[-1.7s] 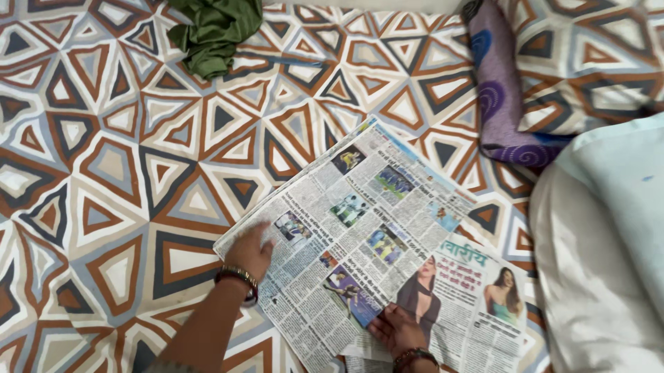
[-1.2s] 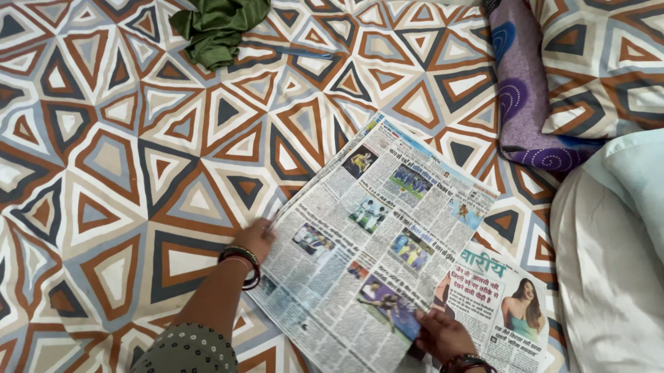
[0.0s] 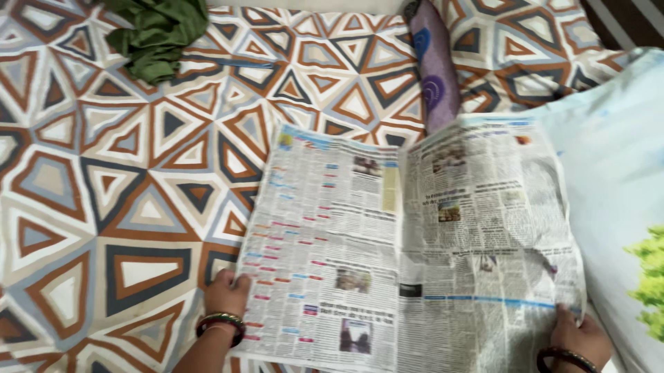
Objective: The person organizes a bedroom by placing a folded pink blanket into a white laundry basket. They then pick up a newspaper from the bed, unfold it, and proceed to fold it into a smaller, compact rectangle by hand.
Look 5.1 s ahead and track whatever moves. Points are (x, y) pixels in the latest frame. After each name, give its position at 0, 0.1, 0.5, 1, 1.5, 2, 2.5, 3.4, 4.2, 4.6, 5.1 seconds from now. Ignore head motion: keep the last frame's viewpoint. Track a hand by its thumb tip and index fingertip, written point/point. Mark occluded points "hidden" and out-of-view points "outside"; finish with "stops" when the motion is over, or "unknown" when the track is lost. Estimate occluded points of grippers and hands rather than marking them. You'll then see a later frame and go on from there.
newspaper with sports photos and blood-drop picture: (400, 254) (398, 258) (390, 254) (388, 261) (391, 262) (390, 269) (392, 262) (393, 255) (333, 235) (333, 240) (333, 245)
left hand: (247, 275)/(240, 278) (242, 280)/(235, 287) (231, 282)/(225, 276) (228, 285)/(226, 272) (238, 282)/(225, 259) (368, 316)/(373, 267) (374, 324)/(371, 269) (374, 321)/(374, 258) (283, 224)/(307, 234) (280, 248)/(281, 246) (282, 251)/(278, 247)
right hand: (557, 306)/(570, 319) (555, 326)/(569, 339) (411, 311)/(407, 305) (380, 294)/(381, 303) (375, 304)/(379, 310) (373, 309)/(382, 315) (491, 322)/(520, 313) (548, 302)/(552, 297) (292, 253)/(310, 214) (242, 305)/(253, 270) (342, 288)/(358, 242)

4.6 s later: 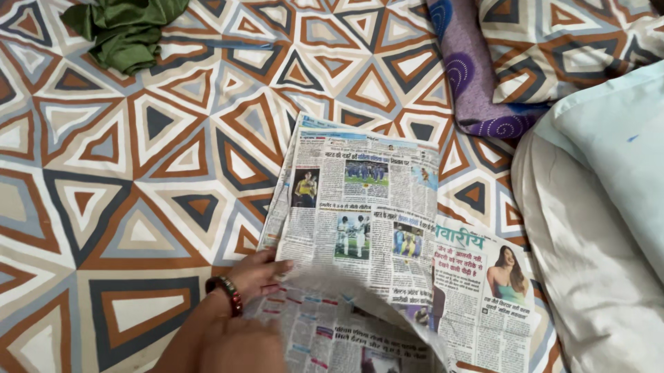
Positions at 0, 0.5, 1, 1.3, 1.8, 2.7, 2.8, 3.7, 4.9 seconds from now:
newspaper with sports photos and blood-drop picture: (353, 254) (351, 259) (341, 251) (341, 249) (339, 244) (334, 234) (334, 234) (339, 274) (425, 266)
left hand: (290, 262)/(290, 258) (292, 265)/(286, 260) (267, 248)/(249, 232) (272, 268)/(251, 244) (268, 273)/(292, 229) (273, 273)/(300, 236) (273, 270)/(299, 232) (246, 370)/(230, 303) outside/(373, 323)
right hand: (254, 346)/(264, 298) (368, 314)/(384, 256) (307, 323)/(326, 273) (320, 320)/(323, 280) (355, 274)/(385, 236) (370, 211)/(391, 175) (371, 240)/(384, 198) outside/(319, 354) (493, 361)/(501, 342)

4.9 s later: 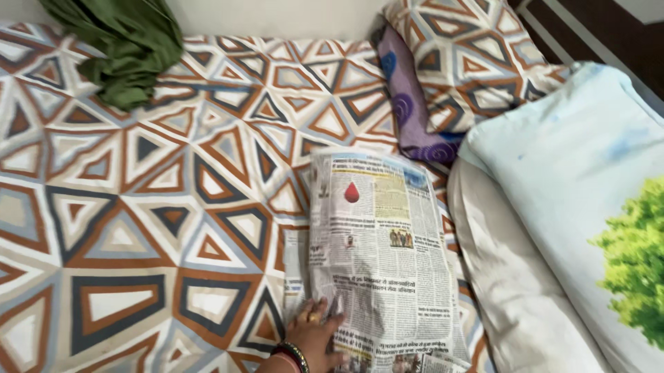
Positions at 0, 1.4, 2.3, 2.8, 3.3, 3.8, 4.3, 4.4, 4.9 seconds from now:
newspaper with sports photos and blood-drop picture: (382, 264) (376, 275) (375, 269) (372, 266) (389, 269) (420, 249) (313, 191) (261, 228) (233, 342)
left hand: (345, 351)/(342, 312) (303, 276)/(301, 274) (319, 290)/(300, 273) (321, 287)/(308, 273) (329, 286)/(329, 255) (340, 268)/(345, 231) (169, 244)/(169, 223) (130, 314)/(135, 296) outside
right hand: (443, 337)/(452, 324) (438, 288)/(448, 296) (427, 273)/(444, 256) (405, 268)/(431, 246) (446, 304)/(438, 280) (512, 302)/(498, 252) (438, 245)/(432, 212) (393, 279)/(376, 251) (325, 343)/(346, 327)

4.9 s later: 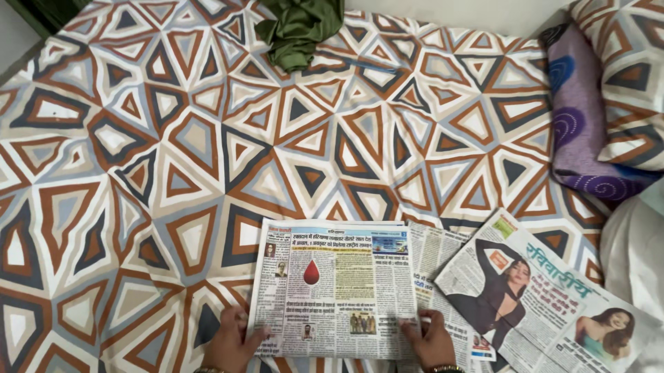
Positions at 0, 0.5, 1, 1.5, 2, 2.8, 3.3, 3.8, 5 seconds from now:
newspaper with sports photos and blood-drop picture: (334, 290) (336, 297) (325, 289) (323, 275) stops
newspaper supplement with women's photos: (539, 306) (539, 306) (539, 306) (539, 306) (511, 270) (544, 279) (493, 303) (439, 325) (329, 325)
left hand: (263, 331)/(244, 314) (258, 300)/(256, 308) (254, 306)/(247, 309) (246, 301)/(238, 290) (347, 296)/(350, 282) (499, 297)/(493, 294) (463, 281)/(468, 275) (368, 306)/(350, 283) (275, 331)/(279, 333)
right hand: (403, 323)/(422, 318) (404, 310)/(414, 320) (295, 334)/(303, 289) (360, 299)/(373, 263) (476, 314)/(506, 294) (495, 358)/(499, 333) (519, 335)/(483, 321) (546, 319)/(553, 300) (350, 250)/(358, 225)

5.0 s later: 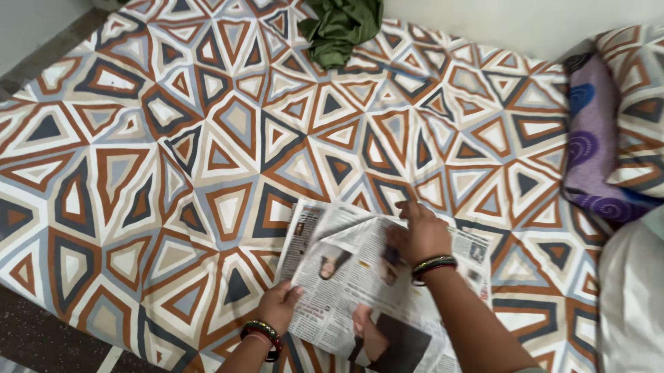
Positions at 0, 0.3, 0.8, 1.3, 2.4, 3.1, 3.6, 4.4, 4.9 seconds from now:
newspaper supplement with women's photos: (368, 290) (348, 272) (342, 262) (355, 248) stops
newspaper with yellow and purple advertisement: (470, 264) (470, 264) (470, 264) (470, 264) (470, 264) (522, 272) (567, 284) (643, 300) outside
left hand: (302, 289)/(303, 291) (284, 287)/(282, 293) (284, 291)/(279, 297) (313, 305)/(327, 287) (294, 281)/(303, 219) (349, 332)/(348, 292) (448, 257)/(449, 249) (423, 224)/(407, 193) (511, 266)/(570, 213)
right hand: (389, 228)/(399, 206) (339, 281)/(346, 248) (324, 281)/(336, 252) (324, 288)/(333, 251) (381, 306)/(410, 267) (509, 297)/(510, 291) (478, 316)/(500, 289) (567, 289)/(570, 279) (558, 295)/(552, 285)

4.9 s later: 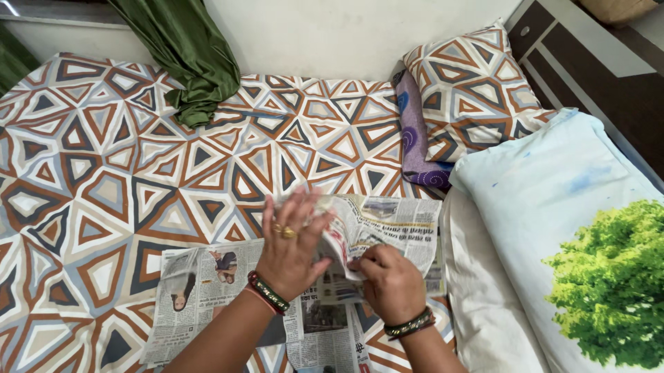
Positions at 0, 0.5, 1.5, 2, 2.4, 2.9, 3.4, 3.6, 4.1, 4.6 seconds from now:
newspaper with yellow and purple advertisement: (368, 243) (359, 239) (395, 238) (333, 227) (361, 168) (466, 207) (463, 245) (454, 259) (432, 235) (423, 235)
left hand: (333, 263)/(331, 208) (336, 248)/(355, 234) (366, 237)/(375, 229) (312, 169)/(312, 157) (301, 197)/(223, 163) (347, 200)/(387, 211) (396, 218)/(407, 216) (382, 223)/(379, 211) (326, 203)/(334, 184) (336, 214)/(336, 221)
right hand: (366, 272)/(354, 267) (410, 235)/(428, 221) (415, 200)/(450, 166) (411, 225)/(425, 214) (424, 185)/(424, 189) (545, 183)/(512, 175) (551, 235)/(533, 231) (540, 248)/(544, 243) (522, 251)/(513, 236) (506, 256)/(504, 240)

